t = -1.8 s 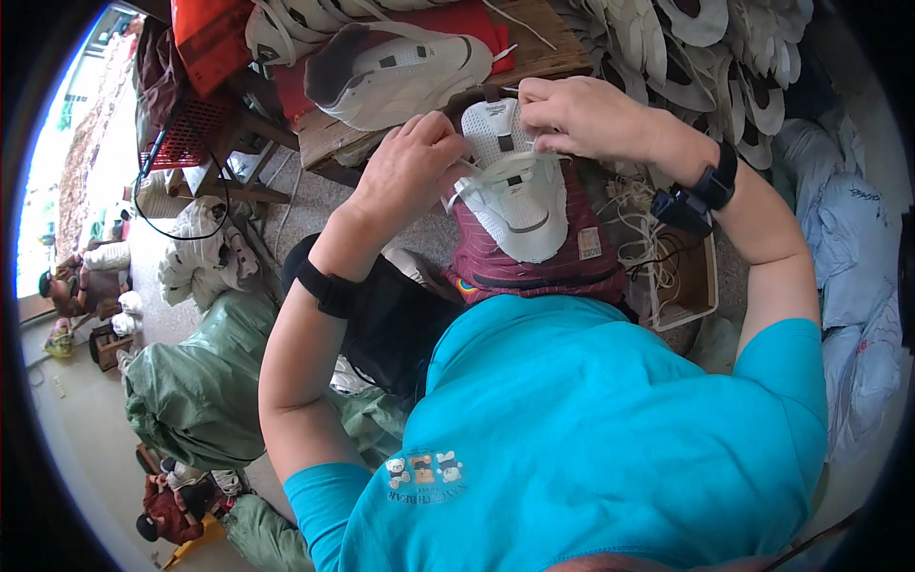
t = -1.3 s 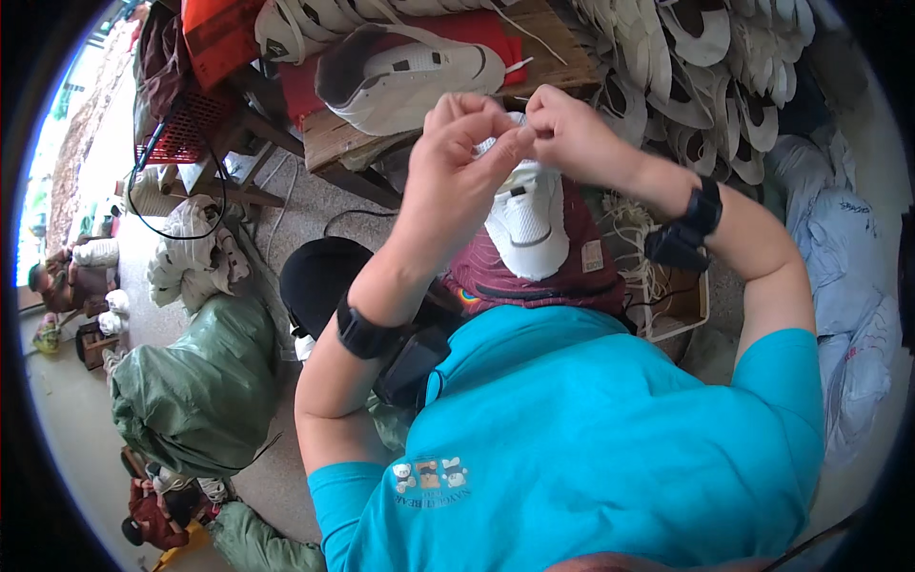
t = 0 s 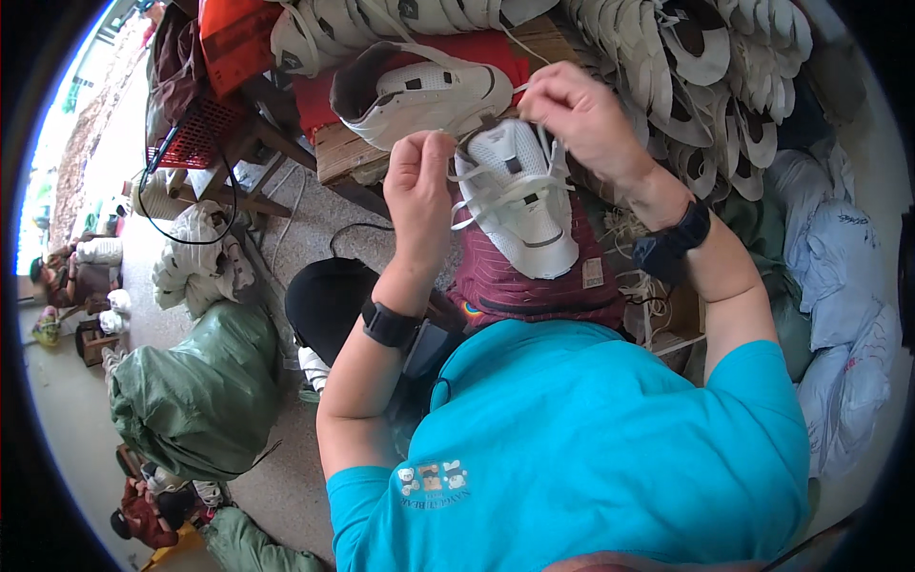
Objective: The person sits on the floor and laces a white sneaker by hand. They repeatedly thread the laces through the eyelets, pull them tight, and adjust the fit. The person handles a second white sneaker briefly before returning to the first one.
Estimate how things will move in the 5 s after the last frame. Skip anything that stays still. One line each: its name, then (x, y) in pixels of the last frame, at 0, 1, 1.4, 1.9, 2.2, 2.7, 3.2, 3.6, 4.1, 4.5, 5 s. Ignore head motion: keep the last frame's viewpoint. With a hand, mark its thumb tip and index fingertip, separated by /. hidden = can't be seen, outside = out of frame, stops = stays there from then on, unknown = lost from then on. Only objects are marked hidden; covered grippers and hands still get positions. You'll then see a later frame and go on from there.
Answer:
white sneaker upper: (520, 199) (528, 203) (530, 203) (530, 205) (529, 206) (525, 208) (526, 208) (520, 230) (533, 182) stops
white shoelace: (512, 187) (522, 186) (523, 187) (523, 188) (522, 189) (514, 189) (514, 190) (482, 205) (537, 180) (539, 180) (544, 184)
left hand: (439, 136)/(453, 140) (502, 174)/(495, 167) (503, 178)/(493, 166) (502, 179)/(490, 168) (501, 180)/(489, 167) (500, 185)/(488, 171) (493, 181)/(482, 174) (433, 180)/(450, 164) (474, 189)/(482, 170) (492, 182)/(490, 176) (510, 183)/(510, 177)
right hand: (530, 104)/(527, 110) (548, 167)/(541, 156) (536, 162)/(537, 153) (529, 162)/(527, 151) (529, 162)/(526, 150) (529, 165)/(521, 149) (523, 172)/(509, 156) (482, 166)/(471, 162) (531, 263)/(523, 251) (526, 270)/(517, 259) (525, 277)/(515, 266)

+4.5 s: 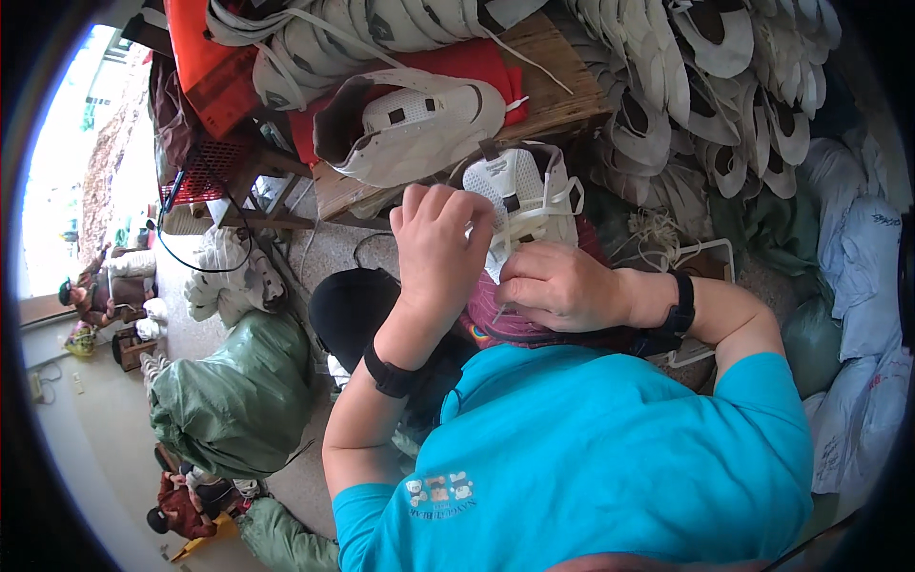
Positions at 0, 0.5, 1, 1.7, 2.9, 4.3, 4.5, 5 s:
white sneaker upper: (529, 214) (537, 213) (534, 243) (525, 237) (521, 240) stops
white shoelace: (535, 212) (542, 214) (526, 226) (522, 220) (512, 220) stops
left hand: (484, 217)/(481, 212) (506, 214)/(504, 209) (505, 208)/(503, 195) (496, 234)/(479, 243) (491, 254)/(480, 242) (369, 197)/(363, 195) (329, 206)/(321, 207) (348, 223)/(344, 220)
right hand: (524, 306)/(512, 299) (524, 312)/(511, 304) (543, 201)/(539, 184) (562, 145)/(561, 141) (554, 203)/(549, 193) (554, 193)/(549, 181) (555, 189)/(549, 178) (529, 183)/(531, 176)

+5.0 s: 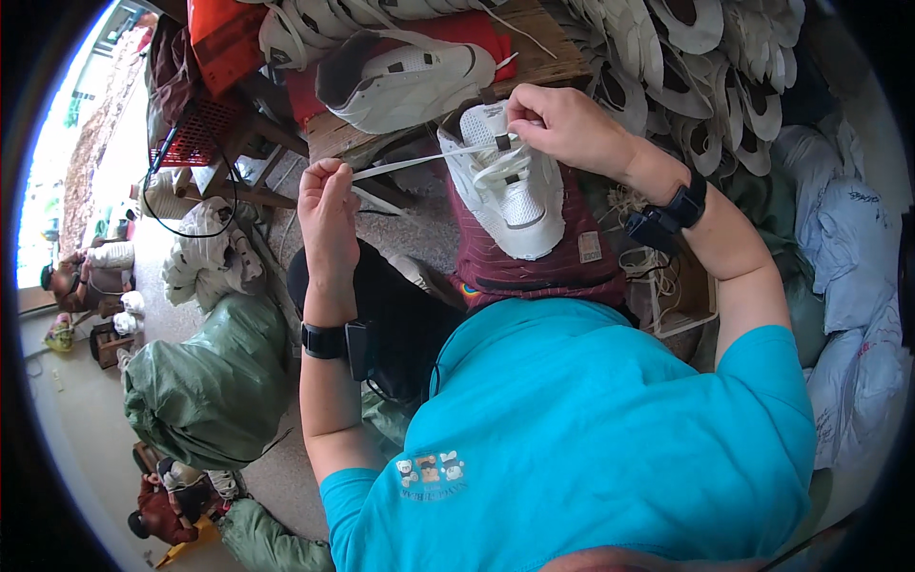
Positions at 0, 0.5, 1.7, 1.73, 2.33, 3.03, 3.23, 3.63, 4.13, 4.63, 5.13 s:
left hand: (341, 165)/(338, 163) (352, 170)/(347, 164) (406, 172)/(405, 165) (405, 175)/(405, 168) (416, 166)/(408, 145) (471, 152)/(461, 141) (462, 136)/(450, 124) (473, 206)/(463, 197) (472, 149)/(468, 145) (457, 198)/(472, 159) (415, 158)/(426, 168)
right hand: (518, 128)/(519, 124) (594, 92)/(584, 84) (533, 161)/(528, 155) (538, 165)/(532, 161) (524, 135)/(519, 125) (523, 132)/(530, 115) (520, 132)/(529, 117) (541, 133)/(538, 157) (530, 141)/(524, 164) (591, 111)/(590, 105) (519, 142)/(524, 131)

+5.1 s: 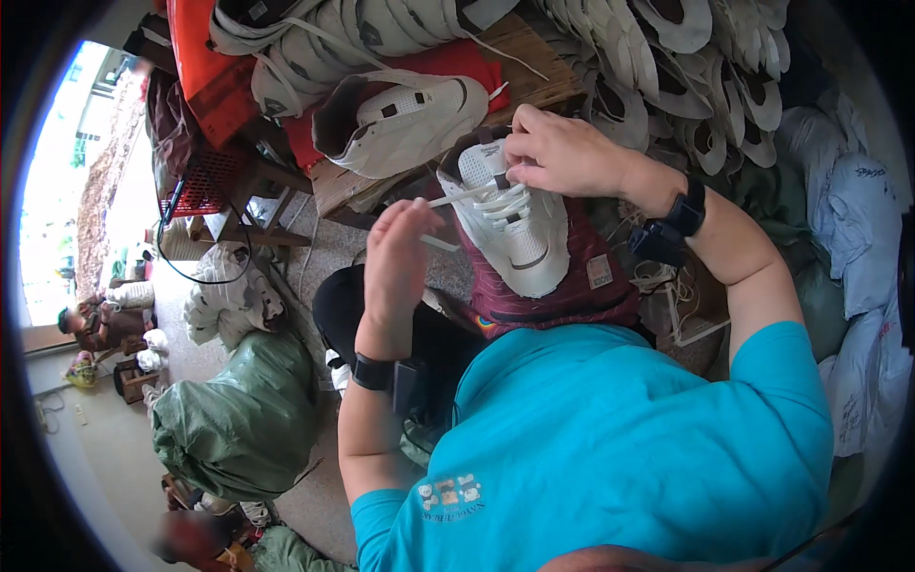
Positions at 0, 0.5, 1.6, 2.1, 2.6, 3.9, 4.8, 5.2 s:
white shoelace: (505, 200) (506, 202) (512, 251) (539, 291) (550, 339) (504, 200) stops
left hand: (418, 201)/(430, 211) (424, 212)/(437, 226) outside unknown
right hand: (519, 173)/(524, 161) (513, 180)/(519, 178) outside unknown

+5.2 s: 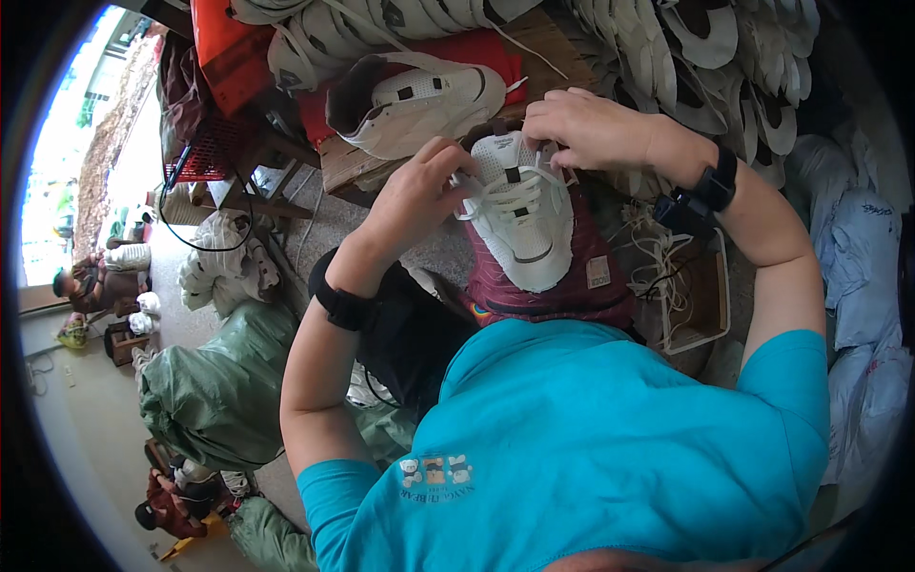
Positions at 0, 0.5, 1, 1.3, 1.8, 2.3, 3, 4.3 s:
left hand: (465, 193)/(470, 168) (476, 176)/(469, 178) (450, 112)/(458, 110) (484, 164)/(466, 164) (470, 218)/(463, 223) (506, 158)/(494, 105) (378, 171)/(394, 169) (447, 189)/(441, 193)
right hand: (559, 162)/(538, 143) (527, 155)/(541, 159) (481, 128)/(478, 145) (479, 111)/(474, 128) (469, 106)/(464, 130) (446, 57)/(433, 89) (619, 73)/(609, 63) (549, 153)/(538, 136)

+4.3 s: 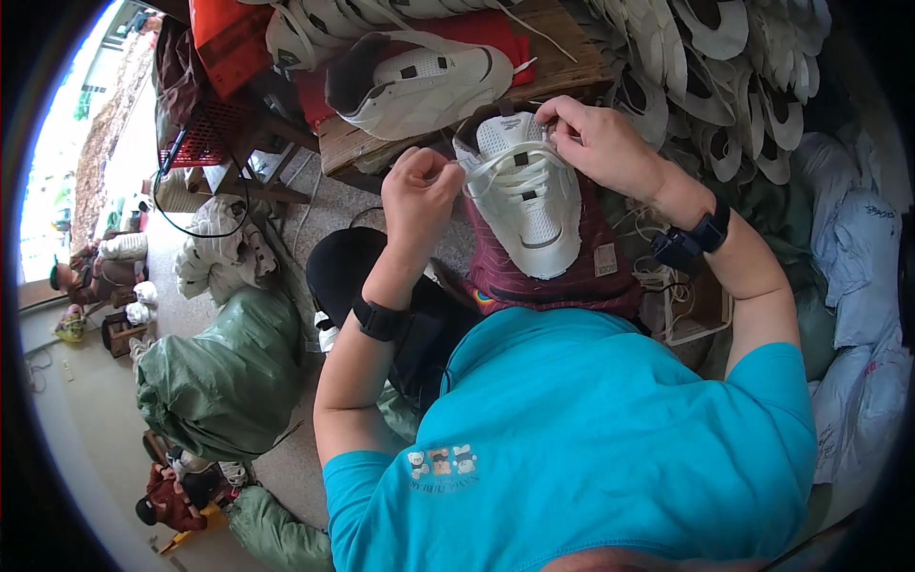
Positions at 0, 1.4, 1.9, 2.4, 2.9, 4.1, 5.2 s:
white sneaker upper: (526, 194) (544, 272) stops
white shoelace: (520, 172) (524, 169) (520, 164) (485, 204) hidden hidden hidden
white sneaker upper: (422, 86) (422, 86) (396, 78) (468, 128) (530, 182) (498, 175) (524, 167)
left hand: (452, 172)/(445, 176) (490, 94)/(489, 93) (375, 109)/(353, 93) (411, 159)/(395, 132) (491, 148)/(435, 98) (463, 136)/(438, 114) (581, 196)/(591, 201)
right hand: (559, 137)/(547, 119) (505, 76)/(504, 86) (538, 92)/(535, 92) (539, 106)/(515, 99) (583, 179)/(564, 172) (670, 235)/(670, 234) (705, 134)/(686, 124)

